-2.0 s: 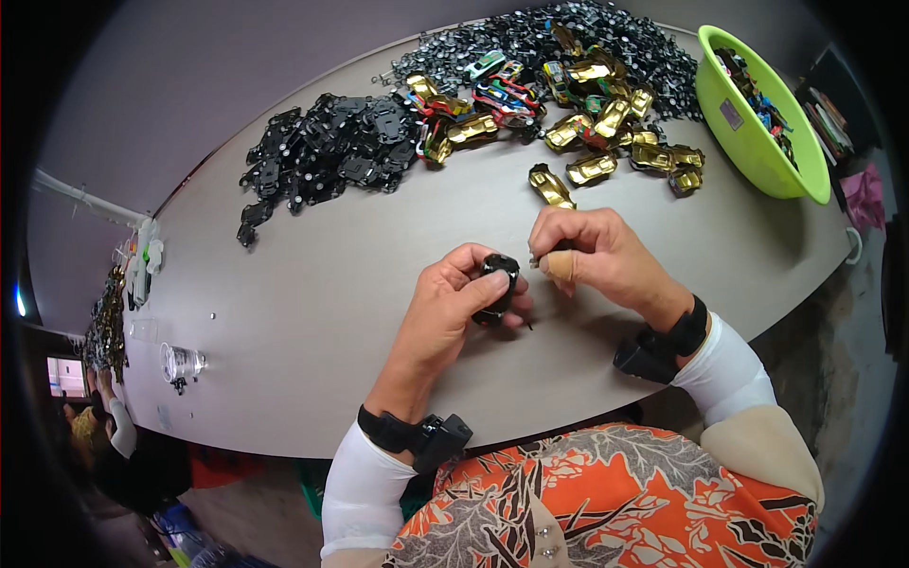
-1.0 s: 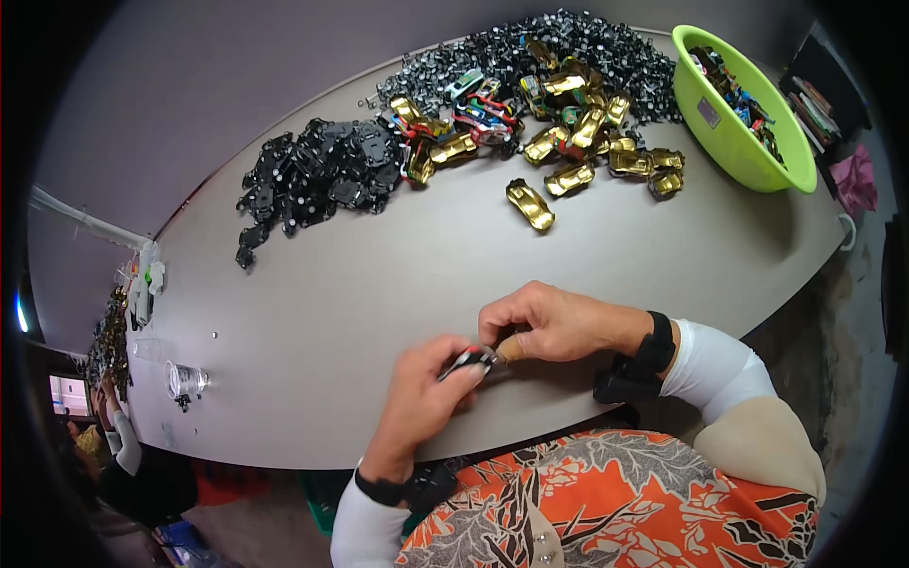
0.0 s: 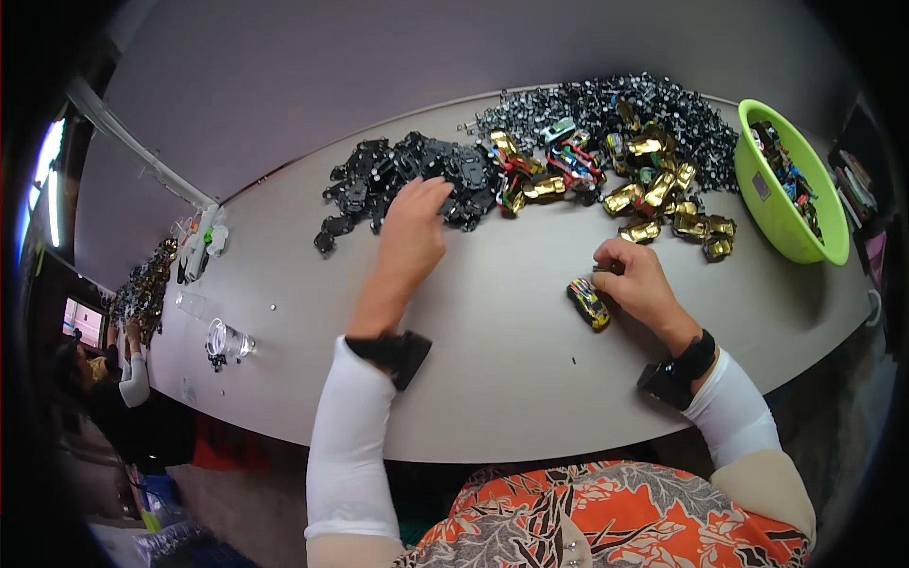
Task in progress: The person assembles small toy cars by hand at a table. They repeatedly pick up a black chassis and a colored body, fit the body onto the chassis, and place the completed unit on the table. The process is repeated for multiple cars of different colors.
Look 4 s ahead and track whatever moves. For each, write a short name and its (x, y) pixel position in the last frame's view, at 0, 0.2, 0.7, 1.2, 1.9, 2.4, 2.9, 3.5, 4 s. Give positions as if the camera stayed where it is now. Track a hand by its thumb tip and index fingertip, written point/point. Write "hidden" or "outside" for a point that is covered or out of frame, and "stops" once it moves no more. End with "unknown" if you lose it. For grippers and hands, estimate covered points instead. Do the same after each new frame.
yellow patterned car body with gold inside: (588, 302) (593, 292) (604, 291) (593, 292) (579, 311) (558, 275) (582, 290) stops
black car chassis: hidden hidden (509, 293) (504, 288) (541, 299) (517, 282) (574, 329) (541, 301) (553, 300)
left hand: (437, 224)/(448, 197) (442, 219)/(457, 196) (497, 293)/(504, 269) (511, 304)/(510, 286) (558, 307)/(543, 278) (547, 293)/(532, 264) (576, 332)/(588, 311) (539, 296)/(542, 269) (554, 302)/(554, 270)
right hand: (598, 276)/(600, 261) (597, 304)/(599, 282) (610, 299)/(606, 277) (600, 304)/(592, 282) (618, 285)/(607, 270) (605, 285)/(603, 273) (595, 281)/(591, 274) (607, 303)/(605, 285) (588, 302)/(592, 264)

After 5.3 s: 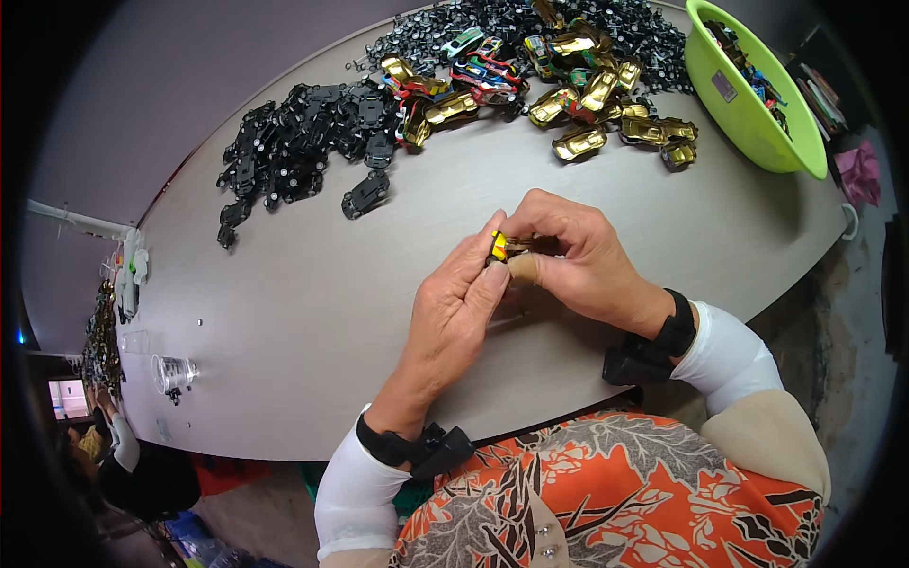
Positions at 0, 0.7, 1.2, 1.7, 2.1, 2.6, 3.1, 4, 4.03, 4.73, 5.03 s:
yellow patterned car body with gold inside: (501, 248) (504, 270) (502, 268) (503, 292) (496, 263) hidden hidden hidden hidden hidden hidden
black car chassis: (493, 256) (491, 287) (492, 283) (477, 266) (492, 278) (495, 293) (486, 300) (357, 476) (359, 477) hidden hidden
black car chassis: (365, 195) (365, 195) (365, 195) (365, 195) (365, 195) (365, 195) (365, 195) (365, 195) (365, 195) (370, 186) (414, 234)
blue car body with gold inside: (579, 143) (579, 143) (579, 143) (579, 143) (579, 143) (579, 143) (579, 143) (555, 176) (546, 184) (551, 217) (538, 216)
small metal hand tool: (525, 246) (525, 276) (515, 277) (522, 268) (528, 260) (520, 288) (526, 252) hidden hidden (571, 191) (560, 202)
left hand: (500, 262)/(507, 225) (513, 302)/(510, 276) (512, 295)/(512, 277) (478, 258)/(475, 244) (507, 284)/(509, 271) (517, 301)/(520, 295) (504, 300)/(505, 293) (375, 480)/(369, 473) (373, 481)/(365, 476) (368, 197)/(364, 166) (425, 236)/(420, 212)
right hand: (511, 265)/(503, 244) (535, 274)/(524, 274) (525, 273)/(509, 264) (520, 275)/(506, 272) (536, 258)/(525, 252) (530, 283)/(522, 280) (532, 265)/(517, 260) (559, 185)/(553, 170) (552, 194)/(548, 179) (564, 215)/(559, 177) (556, 233)/(540, 197)

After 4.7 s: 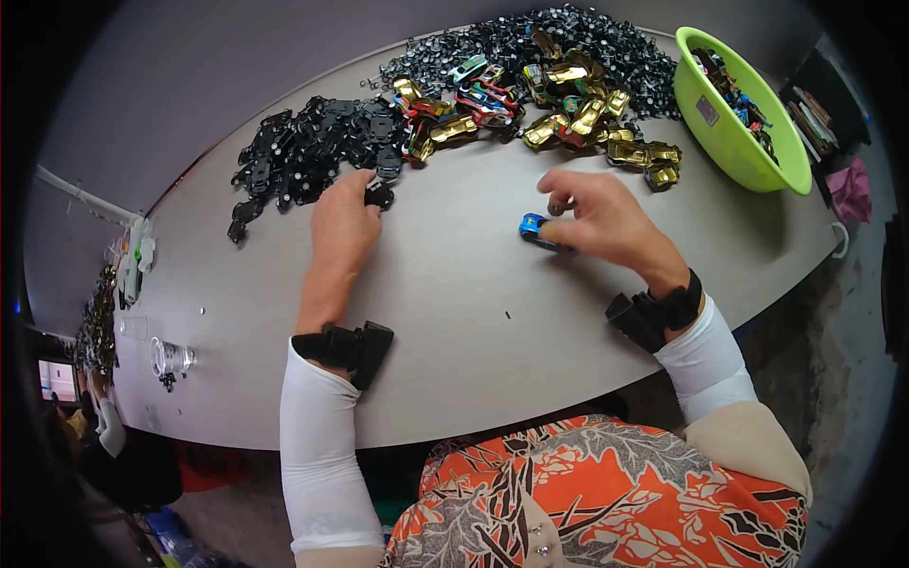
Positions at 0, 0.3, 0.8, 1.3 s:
black car chassis: (376, 195) (414, 239) (466, 255) (487, 254)
blue car body with gold inside: (540, 230) (526, 226) (487, 255) (516, 243)
small metal hand tool: (558, 206) (548, 215) (513, 246) (537, 231)
left hand: (373, 205)/(371, 176) (423, 242)/(420, 221) (458, 241)/(465, 218) (490, 280)/(507, 243)
right hand: (551, 228)/(549, 193) (543, 243)/(530, 210) (505, 280)/(493, 246) (533, 256)/(511, 226)

